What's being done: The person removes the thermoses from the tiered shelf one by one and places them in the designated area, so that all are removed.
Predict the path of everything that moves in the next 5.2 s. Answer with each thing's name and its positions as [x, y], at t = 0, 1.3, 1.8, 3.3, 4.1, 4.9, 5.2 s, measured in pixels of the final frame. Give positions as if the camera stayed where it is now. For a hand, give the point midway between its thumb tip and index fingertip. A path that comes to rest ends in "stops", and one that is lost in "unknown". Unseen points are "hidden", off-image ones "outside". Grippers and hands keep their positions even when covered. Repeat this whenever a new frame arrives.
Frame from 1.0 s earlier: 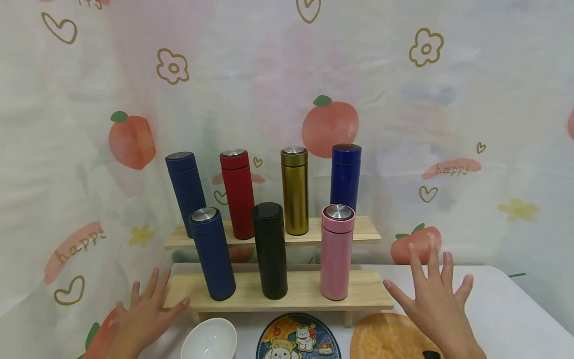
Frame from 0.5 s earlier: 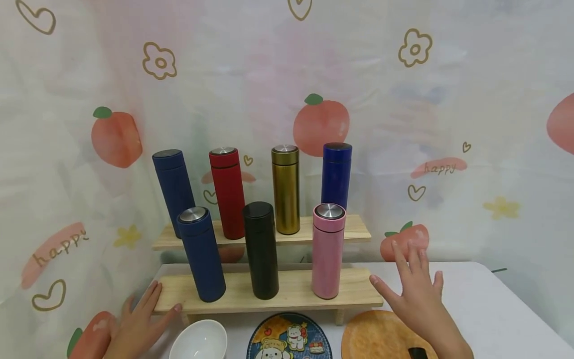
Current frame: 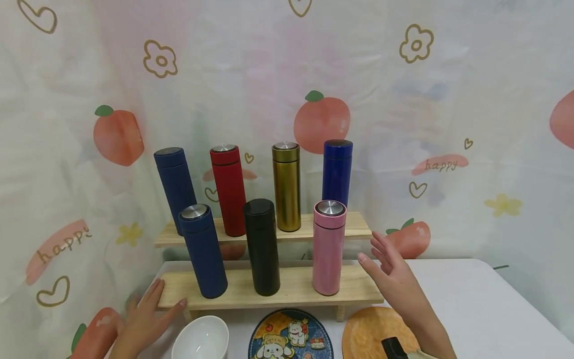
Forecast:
pink thermos: [328, 248] [330, 248] [346, 246] [408, 245] [395, 257] [389, 248] [386, 242]
right hand: [375, 242] [336, 245] [354, 242] [412, 242] [402, 255] [397, 247] [394, 241]

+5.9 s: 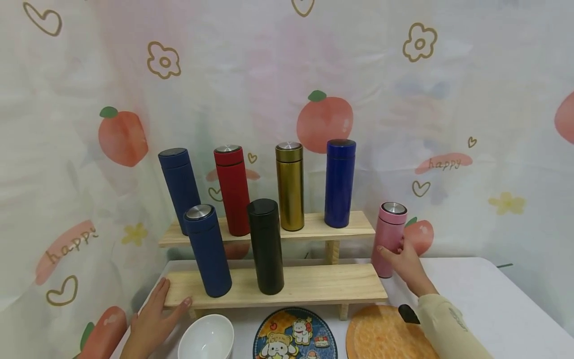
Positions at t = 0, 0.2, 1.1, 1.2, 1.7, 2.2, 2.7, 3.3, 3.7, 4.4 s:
right hand: [397, 239] [403, 233] [395, 216] [387, 217] [351, 224] [317, 233] [298, 235] [284, 239] [278, 242] [276, 248]

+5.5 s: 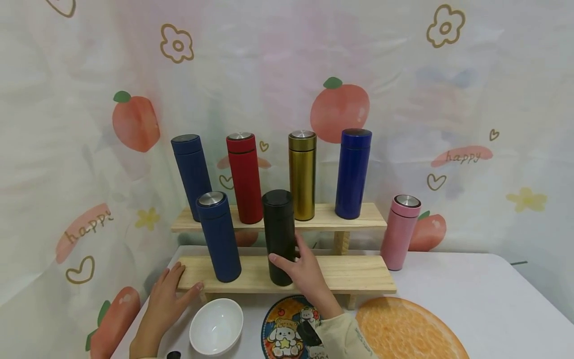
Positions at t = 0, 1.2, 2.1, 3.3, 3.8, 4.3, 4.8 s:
black thermos: [280, 238] [315, 248] [368, 241] [427, 240] [444, 247] [444, 253] [445, 256]
right hand: [290, 240] [322, 251] [374, 243] [432, 241] [448, 247] [452, 254] [452, 257]

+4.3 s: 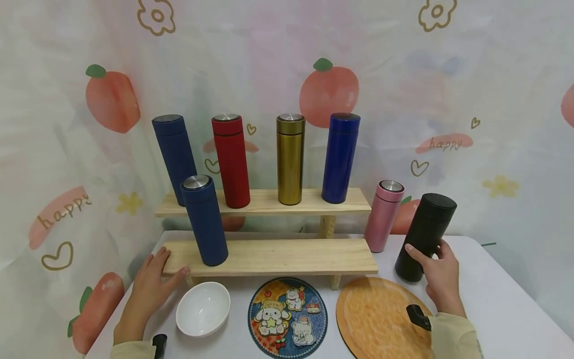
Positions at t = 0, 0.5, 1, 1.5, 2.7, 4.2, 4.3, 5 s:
black thermos: [423, 237] [424, 240] [421, 236] [420, 227] [415, 218] stops
right hand: [430, 238] [430, 241] [428, 237] [426, 229] [420, 220] [416, 202] [406, 203] [356, 210]

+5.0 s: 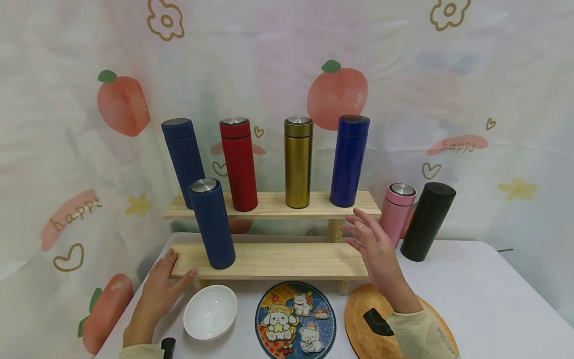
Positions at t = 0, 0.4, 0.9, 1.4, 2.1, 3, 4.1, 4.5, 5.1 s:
navy thermos with silver top: [213, 223] [213, 223] [213, 223] [213, 223] [213, 223] [213, 223] [213, 223] [221, 227] [245, 229]
right hand: [365, 214] [342, 216] [321, 218] [302, 221] [274, 223] [243, 223] [226, 217] [234, 220] [258, 222]

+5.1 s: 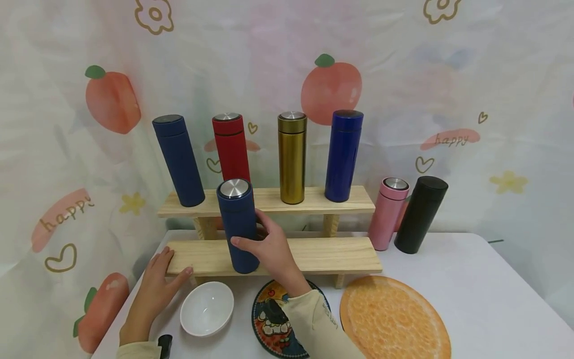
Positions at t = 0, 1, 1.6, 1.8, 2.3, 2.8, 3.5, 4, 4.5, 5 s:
navy thermos with silver top: [239, 226] [285, 227] [303, 228] [310, 226] [326, 229] [343, 225] [388, 217] [417, 221] [432, 225] hidden
right hand: [253, 220] [296, 223] [315, 224] [323, 222] [337, 225] [353, 219] [397, 212] [426, 214] [441, 219] unknown

